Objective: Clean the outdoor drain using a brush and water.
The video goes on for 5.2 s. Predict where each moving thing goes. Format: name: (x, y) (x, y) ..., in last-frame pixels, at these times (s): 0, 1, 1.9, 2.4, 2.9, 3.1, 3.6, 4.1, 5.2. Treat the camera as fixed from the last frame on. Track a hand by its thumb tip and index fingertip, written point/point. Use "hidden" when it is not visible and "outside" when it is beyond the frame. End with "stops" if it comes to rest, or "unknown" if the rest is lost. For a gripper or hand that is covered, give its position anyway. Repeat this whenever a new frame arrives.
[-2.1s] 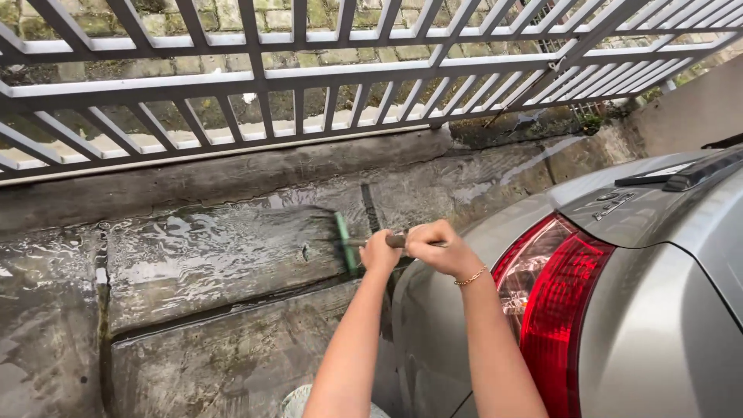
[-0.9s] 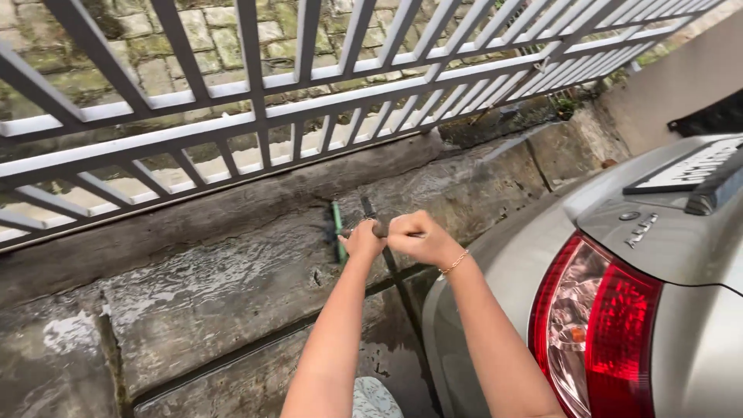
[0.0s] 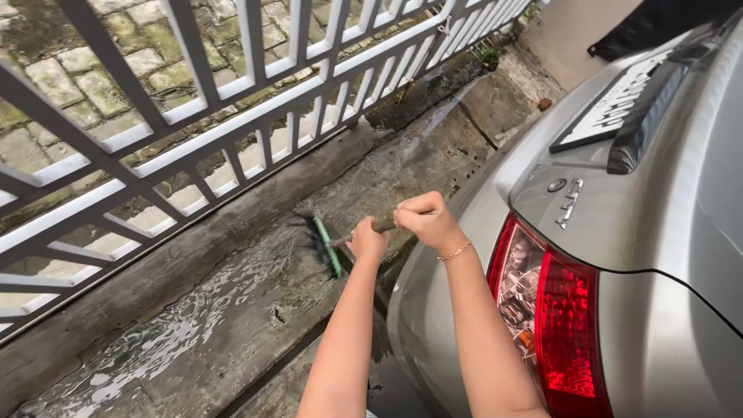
green broom with wooden handle: (344, 240) (343, 277) (415, 196) (399, 216) (422, 186) (409, 199) (382, 213) (219, 332) outside
left hand: (386, 234)/(375, 225) (318, 325)/(323, 295) (343, 259)/(339, 245) (358, 244)/(352, 228) (348, 251)/(341, 237) (340, 262)/(332, 249) (364, 260)/(341, 221) (284, 310)/(276, 311) (226, 361)/(221, 364)
right hand: (399, 215)/(411, 226) (319, 349)/(322, 333) (389, 238)/(390, 237) (373, 267)/(384, 256) (394, 241)/(397, 231) (389, 246)/(390, 238) (375, 279)/(387, 251) (321, 320)/(303, 339) outside

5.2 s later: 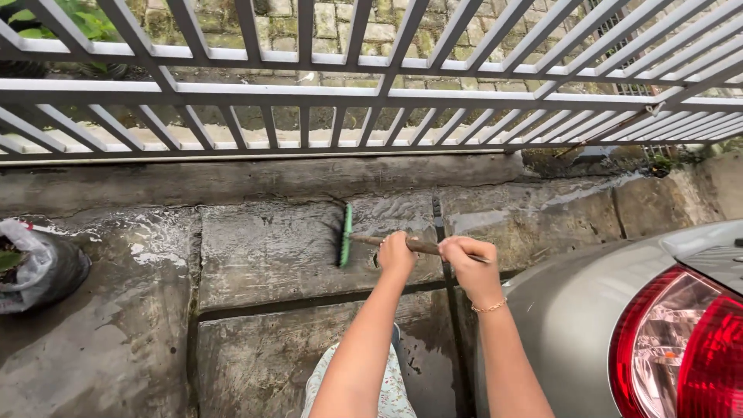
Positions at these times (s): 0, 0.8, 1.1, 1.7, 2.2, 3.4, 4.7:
green broom with wooden handle: (371, 240) (345, 225) (455, 210) (434, 251) (568, 217) (556, 209) (527, 232)
left hand: (411, 244)/(405, 245) (377, 237)/(372, 235) (475, 229)/(473, 225) (455, 261)/(452, 260) (575, 237)/(562, 242) (541, 227)/(532, 229) (472, 244)/(475, 233)
right hand: (452, 242)/(449, 256) (440, 233)/(433, 242) (529, 228)/(528, 241) (546, 247)/(545, 261) (635, 236)/(638, 245) (598, 222)/(609, 232) (483, 264)/(495, 263)

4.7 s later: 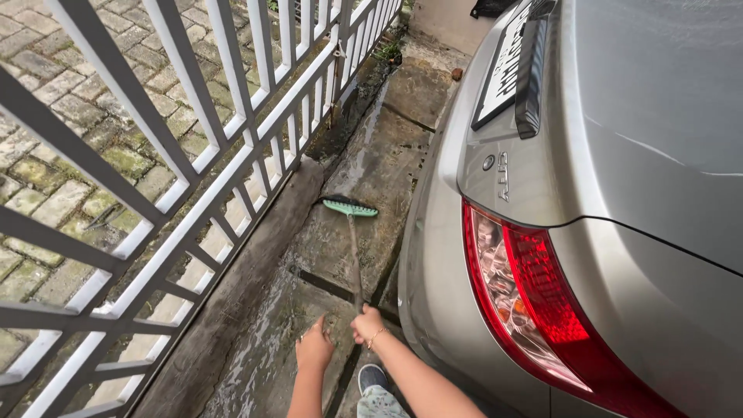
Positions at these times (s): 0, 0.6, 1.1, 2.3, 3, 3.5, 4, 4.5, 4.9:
green broom with wooden handle: (354, 255) (376, 208) (390, 151) (332, 244) outside outside outside outside outside
left hand: (327, 331)/(321, 315) (343, 245)/(334, 230) (350, 234)/(339, 221) (360, 278)/(328, 248) outside outside outside outside outside
right hand: (355, 323)/(363, 302) (374, 257)/(372, 254) (393, 190)/(392, 191) (382, 291)/(367, 265) outside outside outside outside outside

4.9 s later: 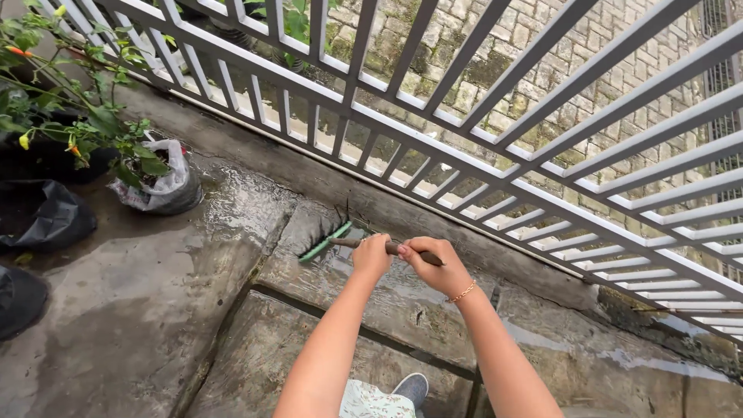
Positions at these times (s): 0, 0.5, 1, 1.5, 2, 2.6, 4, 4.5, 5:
green broom with wooden handle: (349, 243) (353, 249) (466, 281) (382, 311) (547, 374) (320, 382) outside outside (340, 384)
left hand: (387, 251)/(388, 247) (383, 271)/(382, 266) (510, 298)/(497, 296) (409, 332)/(408, 325) (574, 390)/(564, 383) (347, 378)/(346, 373) outside (317, 380)/(313, 386) (388, 378)/(389, 370)
right hand: (402, 250)/(403, 253) (416, 289)/(417, 291) (538, 313)/(532, 313) (462, 357)/(458, 360) outside outside outside outside (442, 412)/outside

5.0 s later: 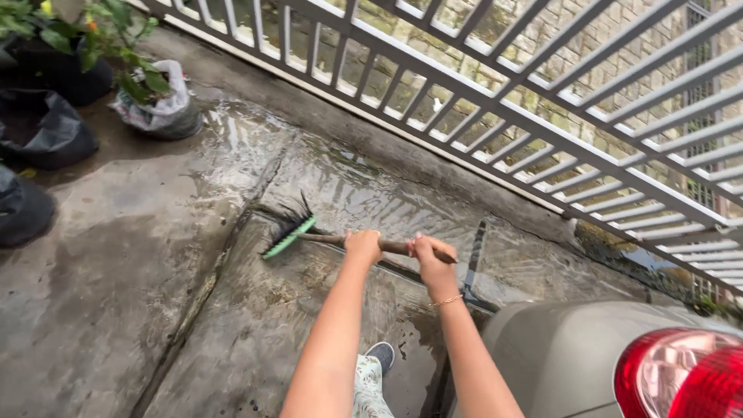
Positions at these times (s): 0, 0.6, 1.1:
green broom with wooden handle: (332, 239) (387, 254) (528, 273)
left hand: (375, 250)/(376, 244) (422, 270)/(417, 260) (528, 286)/(522, 283)
right hand: (421, 236)/(413, 252) (492, 262)/(483, 278) (551, 281)/(554, 290)

